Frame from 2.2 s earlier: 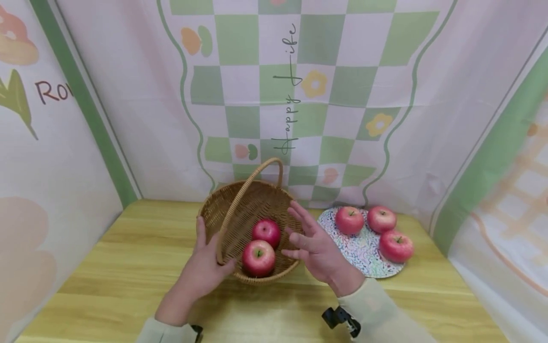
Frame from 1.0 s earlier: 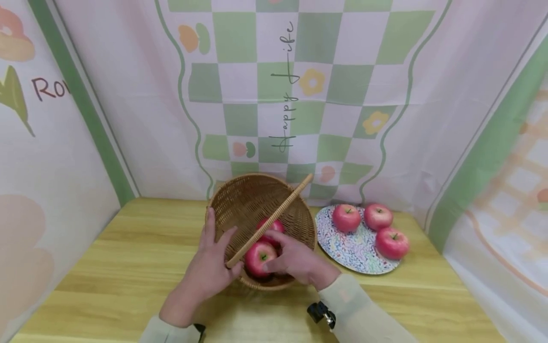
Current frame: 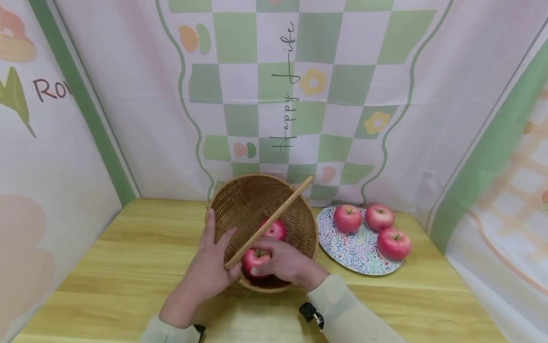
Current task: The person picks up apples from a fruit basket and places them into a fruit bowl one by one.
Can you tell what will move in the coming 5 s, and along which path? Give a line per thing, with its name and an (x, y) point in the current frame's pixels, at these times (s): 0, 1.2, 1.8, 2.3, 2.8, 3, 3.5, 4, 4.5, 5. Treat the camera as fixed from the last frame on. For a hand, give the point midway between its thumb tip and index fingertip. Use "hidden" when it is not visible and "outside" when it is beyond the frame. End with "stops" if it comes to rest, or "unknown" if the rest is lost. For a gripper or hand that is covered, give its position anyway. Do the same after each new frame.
red apple: (257, 263) (272, 245) (302, 234) (340, 233) (351, 241) (353, 242) (347, 242) (340, 240) stops
right hand: (258, 257) (277, 240) (309, 228) (346, 223) (357, 228) (357, 230) (353, 235) (347, 233) (355, 233) (379, 206)

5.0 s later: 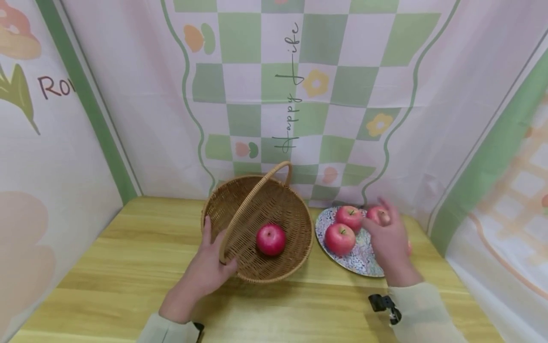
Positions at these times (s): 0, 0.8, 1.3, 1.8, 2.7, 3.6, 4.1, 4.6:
right hand: (379, 207) (311, 216) (284, 227) (269, 244) (272, 238) (278, 226) stops

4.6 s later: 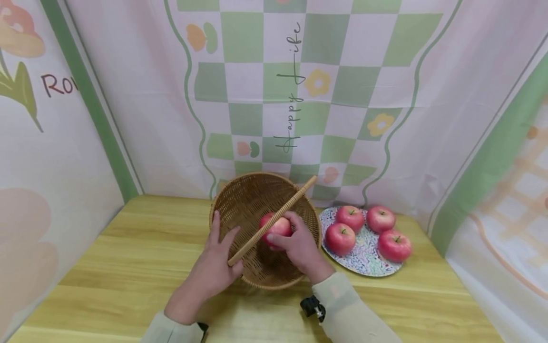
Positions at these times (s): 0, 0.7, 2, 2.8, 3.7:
wicker basket with handle: (265, 230) (262, 229) (256, 225) (247, 221) (233, 218)
red apple: (276, 231) (278, 228) (367, 233) (376, 259) (369, 257)
left hand: (251, 244) (250, 244) (245, 242) (241, 241) (224, 234)
right hand: (283, 226) (288, 226) (378, 238) (384, 258) (380, 255)

